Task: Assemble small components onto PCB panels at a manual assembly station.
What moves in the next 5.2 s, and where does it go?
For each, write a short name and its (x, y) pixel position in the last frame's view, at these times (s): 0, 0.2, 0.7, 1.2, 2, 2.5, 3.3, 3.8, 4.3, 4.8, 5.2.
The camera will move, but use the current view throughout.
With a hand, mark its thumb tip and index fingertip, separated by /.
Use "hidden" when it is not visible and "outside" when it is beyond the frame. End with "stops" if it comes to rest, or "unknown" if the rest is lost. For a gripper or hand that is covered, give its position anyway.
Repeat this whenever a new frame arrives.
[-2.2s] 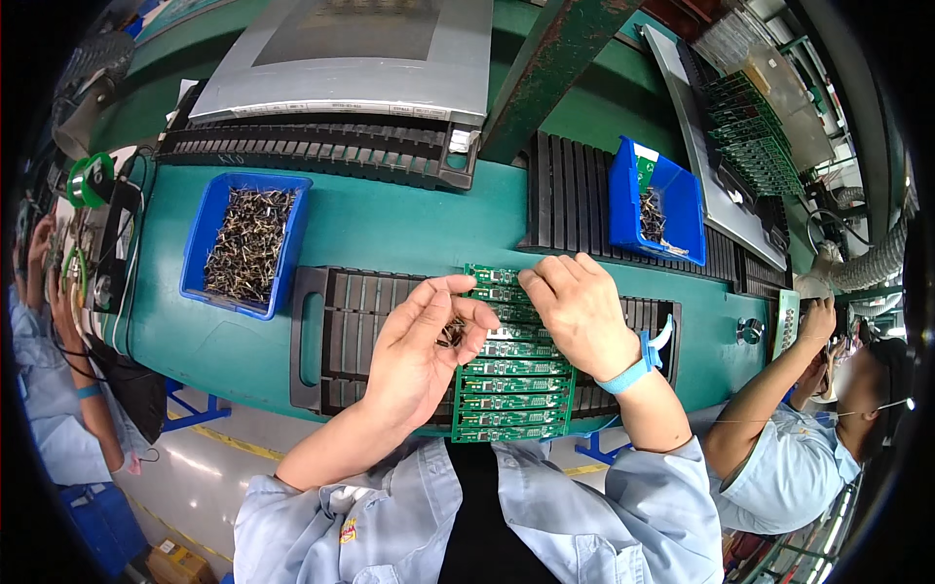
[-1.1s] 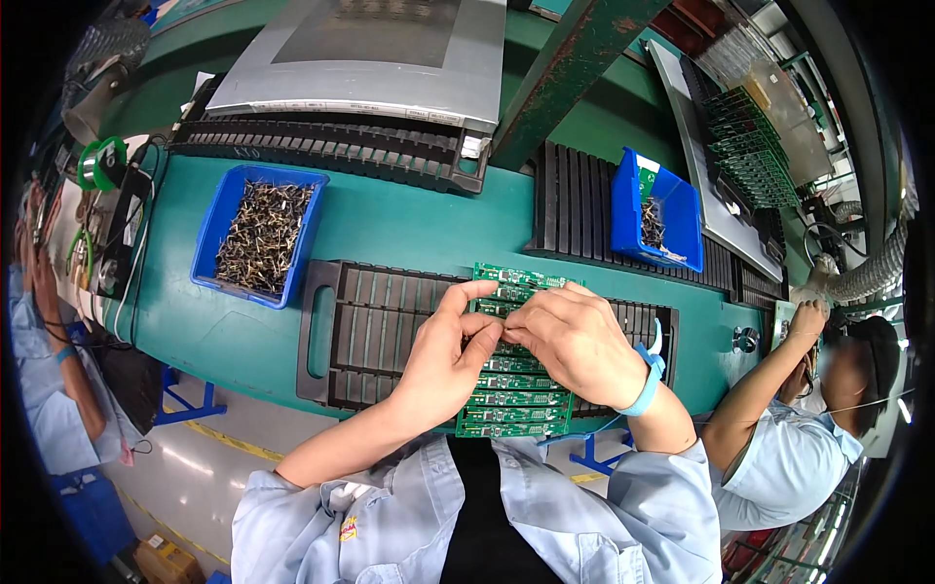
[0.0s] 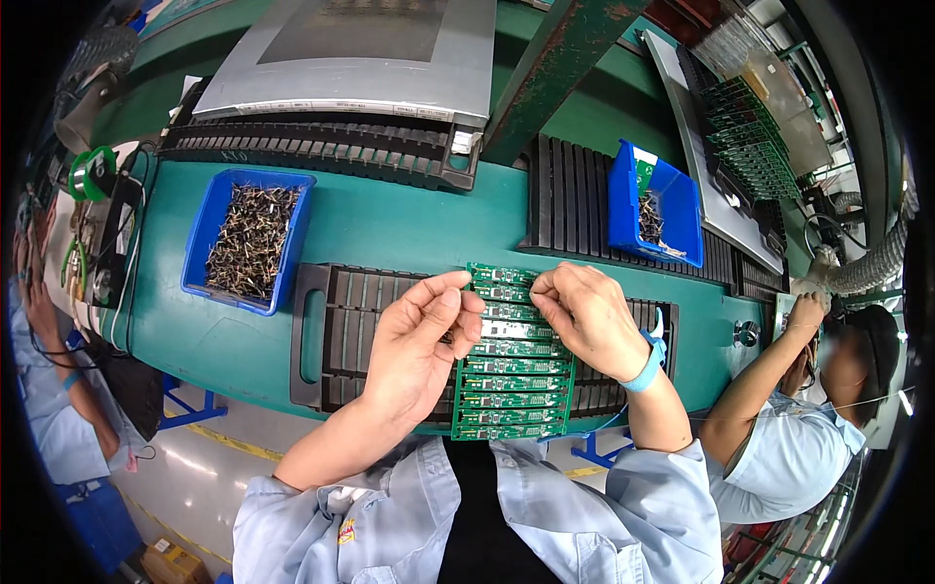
handful of small metal-legged components: (447, 336) (446, 340) (446, 339) (447, 341) (451, 333) (465, 338) (468, 344) (460, 342) (452, 340) (445, 337) (444, 347)
small black component with metal leads: hidden hidden hidden hidden hidden hidden (488, 312) (505, 320) (537, 305) (528, 310) (529, 310)
left hand: (451, 295)/(467, 274) (456, 296)/(470, 275) (456, 299)/(470, 276) (454, 297)/(468, 277) (452, 285)/(468, 268) (457, 291)/(479, 278) (479, 304)/(500, 303) (495, 322)/(501, 327) (448, 283)/(464, 270) (440, 282)/(468, 284) (435, 281)/(466, 305)

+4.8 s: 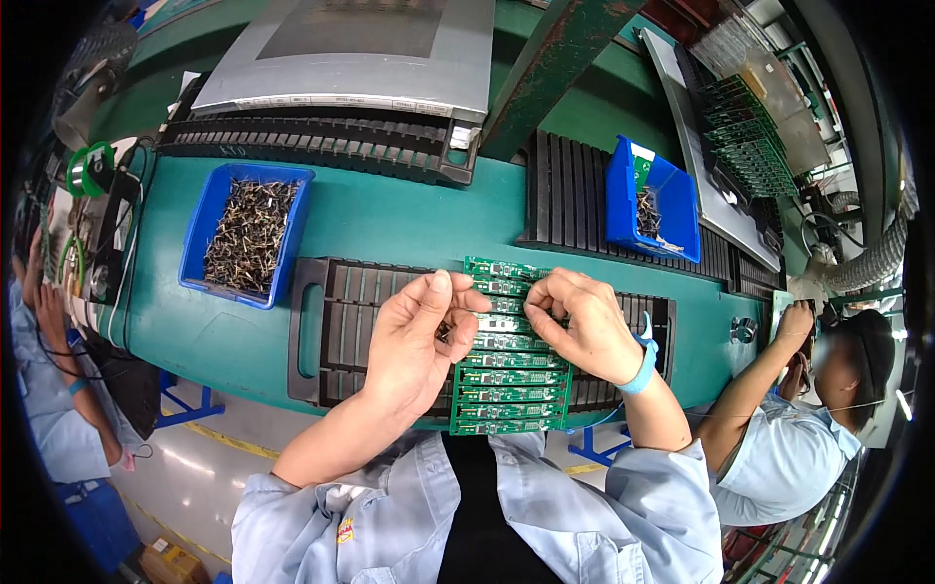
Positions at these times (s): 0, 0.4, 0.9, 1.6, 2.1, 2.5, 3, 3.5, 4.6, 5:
small black component with metal leads: hidden hidden hidden hidden hidden (509, 338) (518, 347) (539, 315) (523, 322) (520, 325)
left hand: (438, 275)/(466, 278) (433, 275)/(464, 299) (442, 275)/(468, 299) (471, 289)/(483, 285) (485, 310)/(491, 304) (499, 330)/(510, 302) (513, 340)/(521, 297) (469, 331)/(476, 315) (434, 297)/(451, 282) (436, 294)/(464, 291)
right hand: (536, 313)/(540, 307) (538, 312)/(540, 309) (536, 311)/(537, 308) (531, 310)/(533, 307) (533, 318)/(527, 302) (523, 349)/(517, 330) (530, 350)/(525, 340) (547, 322)/(545, 320) (532, 329)/(537, 327) (534, 329)/(535, 329)

